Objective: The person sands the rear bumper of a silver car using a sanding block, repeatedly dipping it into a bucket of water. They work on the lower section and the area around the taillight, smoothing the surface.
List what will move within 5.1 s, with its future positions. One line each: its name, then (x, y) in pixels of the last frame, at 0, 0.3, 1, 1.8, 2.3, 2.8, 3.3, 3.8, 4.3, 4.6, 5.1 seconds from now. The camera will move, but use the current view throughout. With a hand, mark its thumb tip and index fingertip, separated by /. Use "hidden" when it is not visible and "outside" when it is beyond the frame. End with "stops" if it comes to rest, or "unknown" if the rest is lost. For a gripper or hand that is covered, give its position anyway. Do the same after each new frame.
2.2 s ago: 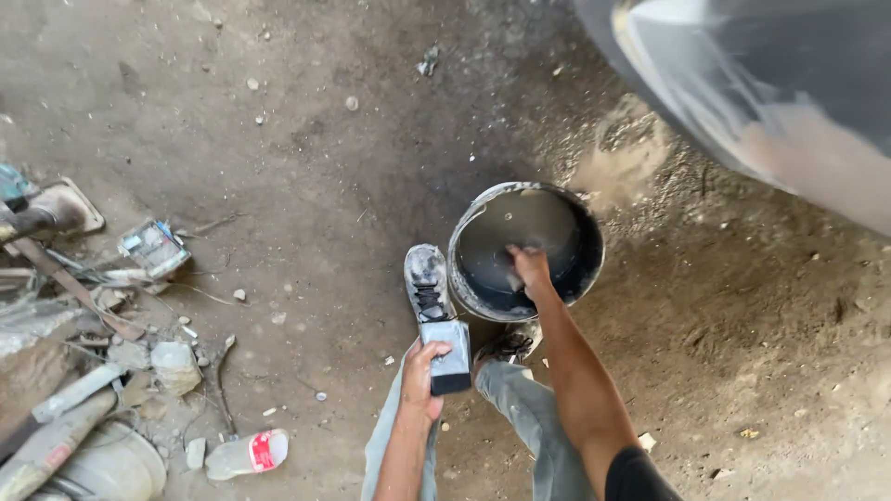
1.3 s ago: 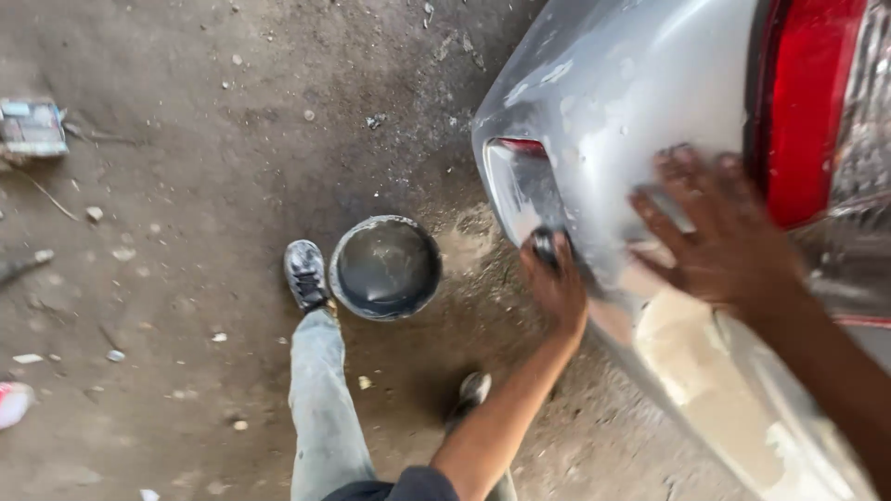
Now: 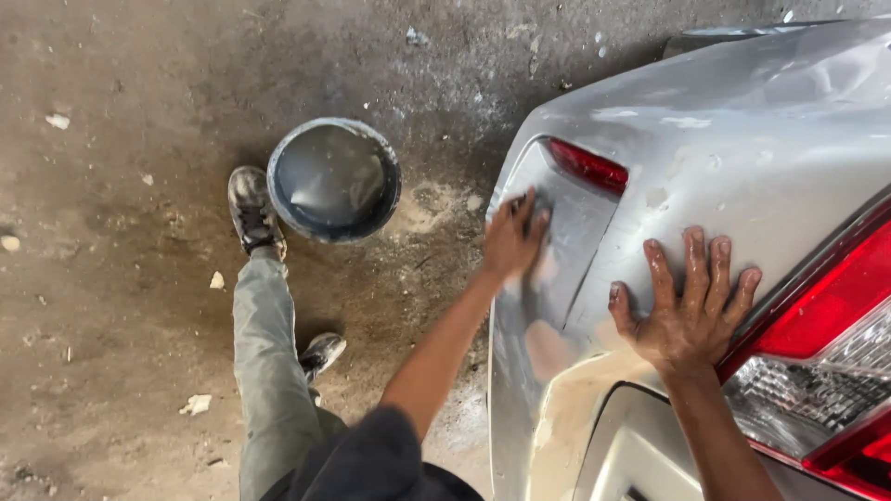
black sanding block: (525, 214) (540, 238) (534, 224) (526, 230) (515, 262) (550, 218) (531, 253) (523, 218) (502, 261) (517, 252) (531, 263)
worn light gray sandpaper: (526, 212) (541, 235) (535, 221) (527, 227) (517, 259) (553, 216) (532, 253) (525, 216) (503, 259) (518, 251) (533, 262)
left hand: (549, 231)/(535, 200) (546, 257)/(533, 221) (529, 242)/(517, 212) (527, 250)/(519, 218) (525, 263)/(514, 235) (543, 241)/(537, 209) (522, 261)/(521, 222) (519, 239)/(510, 209) (512, 257)/(506, 225) (525, 253)/(515, 221) (545, 263)/(533, 228)

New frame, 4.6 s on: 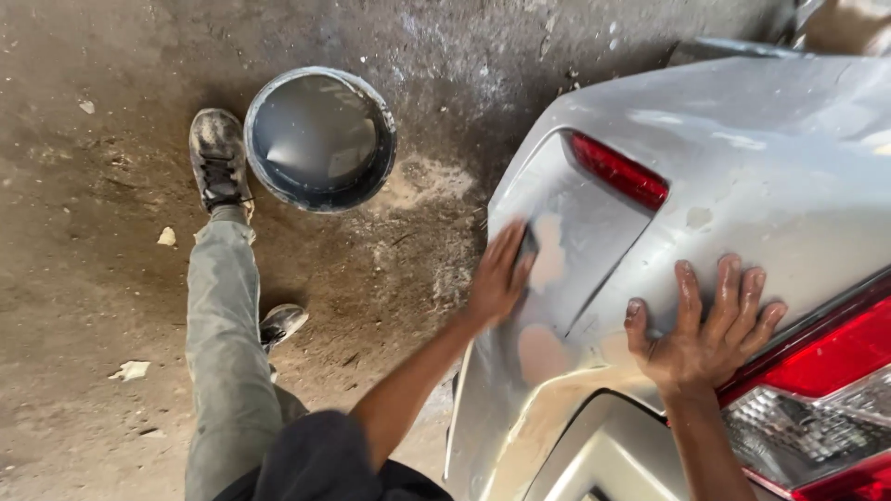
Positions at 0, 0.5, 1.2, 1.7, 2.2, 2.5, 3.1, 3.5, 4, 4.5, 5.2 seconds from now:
black sanding block: (525, 245) (540, 259) (554, 247) (539, 236) (535, 267) (535, 254) (536, 218) (549, 240) (553, 246) (535, 200) (543, 224)
worn light gray sandpaper: (526, 244) (543, 258) (557, 244) (540, 233) (537, 265) (538, 252) (539, 216) (551, 237) (556, 243) (539, 197) (546, 222)
left hand: (534, 247)/(526, 211) (557, 262)/(547, 222) (567, 259)/(558, 224) (565, 235)/(541, 218) (563, 252)/(538, 237) (560, 235)/(536, 223) (557, 219)/(540, 206) (554, 260)/(536, 221) (563, 255)/(550, 215) (546, 220)/(534, 182) (553, 257)/(544, 219)

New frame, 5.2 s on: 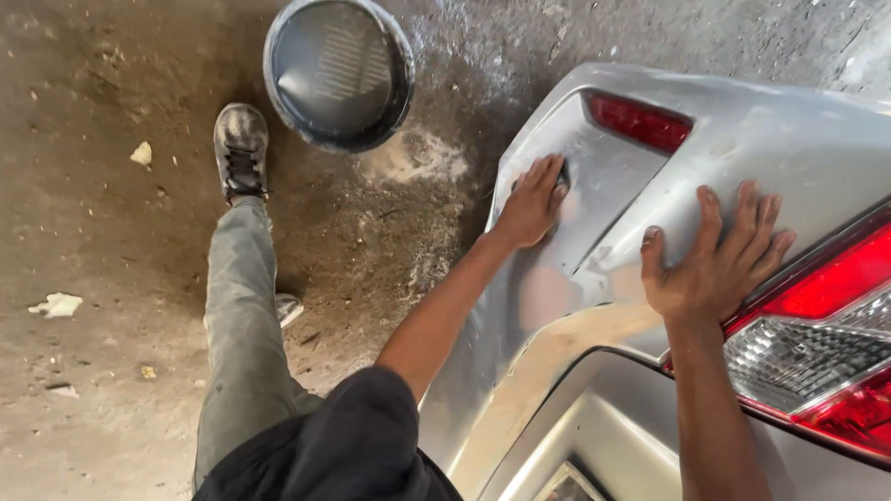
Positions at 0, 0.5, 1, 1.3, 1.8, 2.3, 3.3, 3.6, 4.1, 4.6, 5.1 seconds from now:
black sanding block: (555, 177) (557, 237) (552, 206) (550, 205) (569, 237) (557, 189) (553, 156) (556, 152) (522, 187) (467, 215) (249, 124)
worn light gray sandpaper: (558, 175) (560, 234) (554, 205) (553, 204) (573, 237) (561, 188) (556, 155) (559, 150) (524, 184) (469, 211) (243, 104)
left hand: (561, 211)/(556, 174) (577, 247)/(573, 203) (571, 238)/(567, 198) (573, 229)/(566, 193) (582, 240)/(573, 202) (577, 214)/(571, 181) (550, 175)/(540, 150) (554, 163)/(543, 143) (538, 186)/(528, 163) (475, 214)/(468, 202) (208, 93)/(223, 83)
right hand: (654, 229)/(706, 194) (656, 230)/(708, 191) (657, 235)/(706, 196) (657, 233)/(703, 193) (656, 226)/(704, 185) (655, 227)/(704, 191) (651, 227)/(698, 194) (649, 235)/(697, 202) (649, 249)/(695, 210) (627, 239)/(675, 198) (348, 79)/(356, 53)

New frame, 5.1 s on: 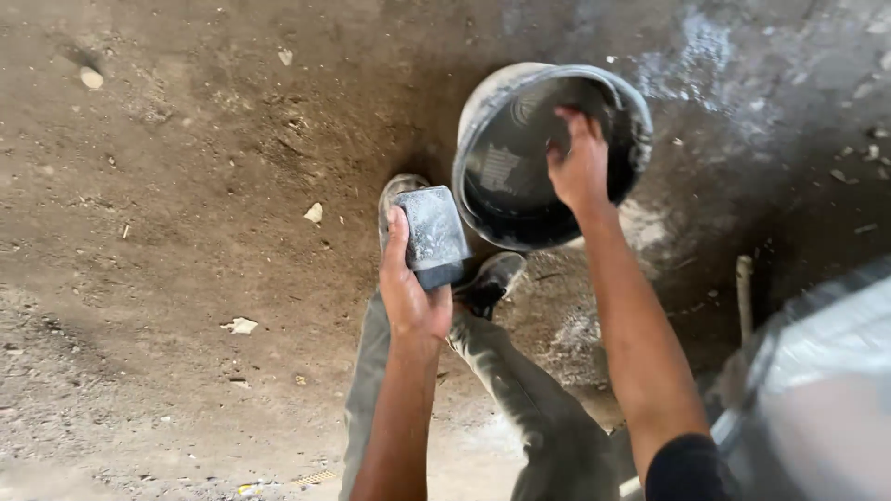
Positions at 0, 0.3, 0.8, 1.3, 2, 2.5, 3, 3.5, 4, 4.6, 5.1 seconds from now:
black sanding block: (436, 253) (412, 229) (460, 225) (469, 224) (473, 230) (477, 233) (477, 231) (499, 244) (522, 228) (525, 219) (537, 252)
worn light gray sandpaper: (432, 227) (410, 202) (467, 202) (474, 201) (479, 203) (485, 208) (486, 207) (506, 219) (542, 231) (574, 164) (574, 164)
dark gray sandpaper sheet: hidden hidden (544, 165) (584, 167) (593, 179) (528, 165) (617, 225) (634, 229) (620, 236) (615, 223) (569, 239)
left hand: (395, 219)/(411, 197) (364, 193)/(394, 177) (436, 179)/(451, 174) (464, 179)/(455, 171) (467, 183)/(460, 178) (468, 186)/(460, 183) (469, 183)/(465, 182) (510, 197)/(480, 184) (531, 212)/(523, 188) (564, 229)/(523, 180) (548, 218)/(551, 174)
right hand: (547, 144)/(564, 111) (516, 140)/(526, 118) (540, 190)/(559, 168) (582, 194)/(615, 179) (579, 180)/(606, 165) (534, 193)/(534, 172) (609, 249)/(627, 222) (617, 247)/(632, 236) (624, 249)/(628, 246) (619, 236)/(632, 220) (579, 262)/(610, 207)

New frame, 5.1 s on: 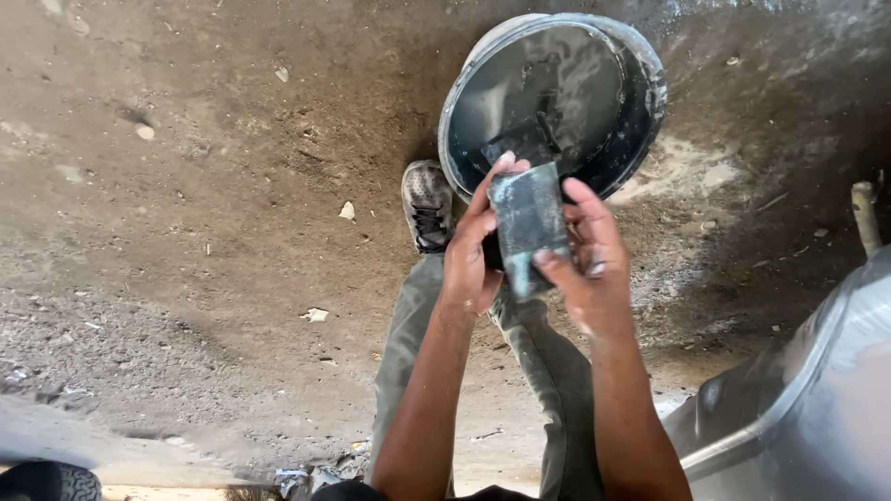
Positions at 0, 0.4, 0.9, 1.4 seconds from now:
black sanding block: (498, 245) (476, 238) (442, 236) (638, 294)
dark gray sandpaper sheet: (530, 227) (477, 227) (438, 229) (643, 288)
left hand: (500, 210)/(507, 159) (454, 200)/(466, 175) (431, 202)/(441, 188) (617, 279)/(619, 256)
right hand: (542, 250)/(575, 185) (483, 249)/(517, 200) (492, 136)/(484, 138) (584, 357)/(573, 344)

